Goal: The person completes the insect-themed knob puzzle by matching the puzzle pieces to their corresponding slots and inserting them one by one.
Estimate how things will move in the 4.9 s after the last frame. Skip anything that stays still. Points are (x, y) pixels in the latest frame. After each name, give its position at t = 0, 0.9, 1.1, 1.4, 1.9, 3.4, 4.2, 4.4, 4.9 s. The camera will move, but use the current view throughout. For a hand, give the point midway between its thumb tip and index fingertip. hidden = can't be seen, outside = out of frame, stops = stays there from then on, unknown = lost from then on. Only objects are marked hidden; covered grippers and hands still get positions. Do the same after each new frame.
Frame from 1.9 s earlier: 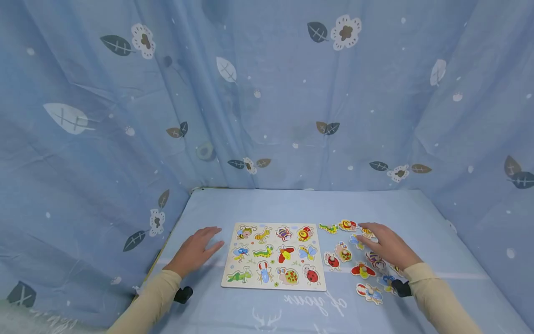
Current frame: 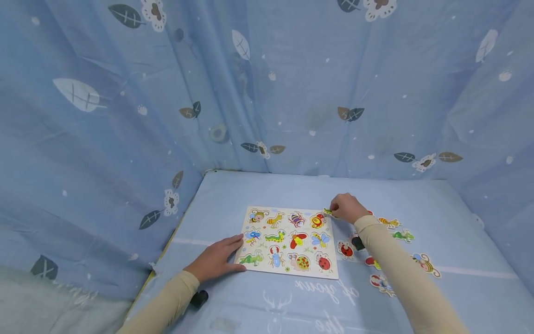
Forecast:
green caterpillar puzzle piece: (330, 212) (271, 237) (271, 237) (270, 238) (270, 238) (275, 237) stops
red and yellow bug puzzle piece: (363, 215) (363, 215) (363, 215) (363, 215) (363, 215) hidden (361, 213) (360, 213) (342, 212)
right hand: (328, 214) (269, 238) (268, 239) (269, 240) (269, 240) (351, 214) (361, 215) (360, 215) (342, 211)

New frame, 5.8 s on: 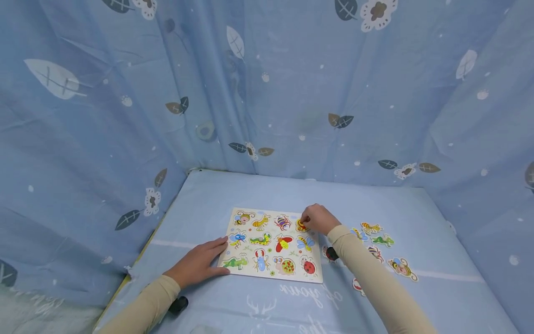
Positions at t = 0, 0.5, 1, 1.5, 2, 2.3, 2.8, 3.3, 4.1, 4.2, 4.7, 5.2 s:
orange ant puzzle piece: (371, 228) (371, 228) (371, 228) (370, 226) (368, 223) (367, 225) (353, 219) (299, 214) (257, 222) stops
right hand: (300, 225) (300, 225) (303, 221) (359, 217) (368, 224) (367, 225) (352, 218) (297, 213) (257, 220) stops

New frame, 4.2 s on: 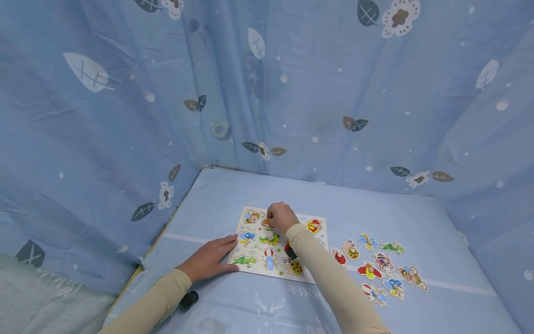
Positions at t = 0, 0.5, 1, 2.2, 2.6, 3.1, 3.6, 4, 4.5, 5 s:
blue dragonfly puzzle piece: (367, 241) (367, 241) (367, 241) (367, 241) (367, 241) (365, 239) (333, 236) (316, 244) stops
right hand: (265, 221) (265, 222) (266, 223) (332, 231) (363, 243) (364, 246) (333, 240) (315, 246) stops

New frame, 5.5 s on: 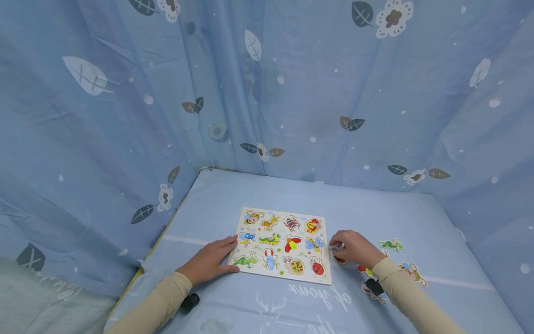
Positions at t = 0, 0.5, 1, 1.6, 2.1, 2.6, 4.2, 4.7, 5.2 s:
red ladybug puzzle piece: (339, 257) (338, 255) (319, 265) stops
spotted snail puzzle piece: (351, 246) (351, 246) (351, 246) (351, 246) (351, 246) (351, 246) (334, 241) (299, 256) (293, 263)
right hand: (328, 253) (333, 256) (317, 262) (312, 265) (311, 267) unknown

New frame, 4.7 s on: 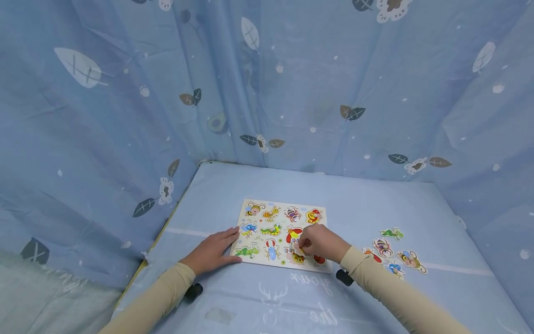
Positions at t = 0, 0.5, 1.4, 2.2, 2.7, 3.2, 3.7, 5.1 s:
striped spider puzzle piece: (383, 248) (383, 248) (383, 248) (383, 248) (382, 250) (376, 245) (332, 218) (290, 215)
right hand: (299, 250) (294, 258) (296, 256) (369, 244) (375, 248) (375, 247) (329, 220) (288, 215)

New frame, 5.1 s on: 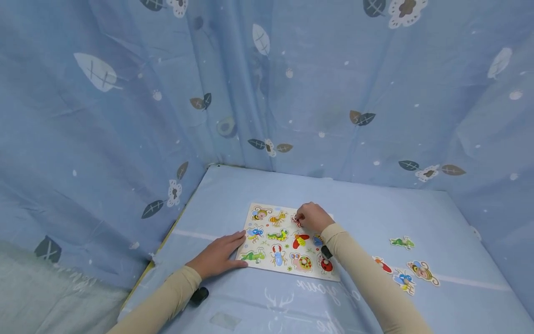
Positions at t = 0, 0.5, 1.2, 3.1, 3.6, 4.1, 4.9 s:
green grasshopper puzzle piece: (402, 242) (402, 242) (398, 242) hidden (253, 254) (249, 256) (247, 255)
right hand: (295, 220) (327, 217) (393, 241) unknown

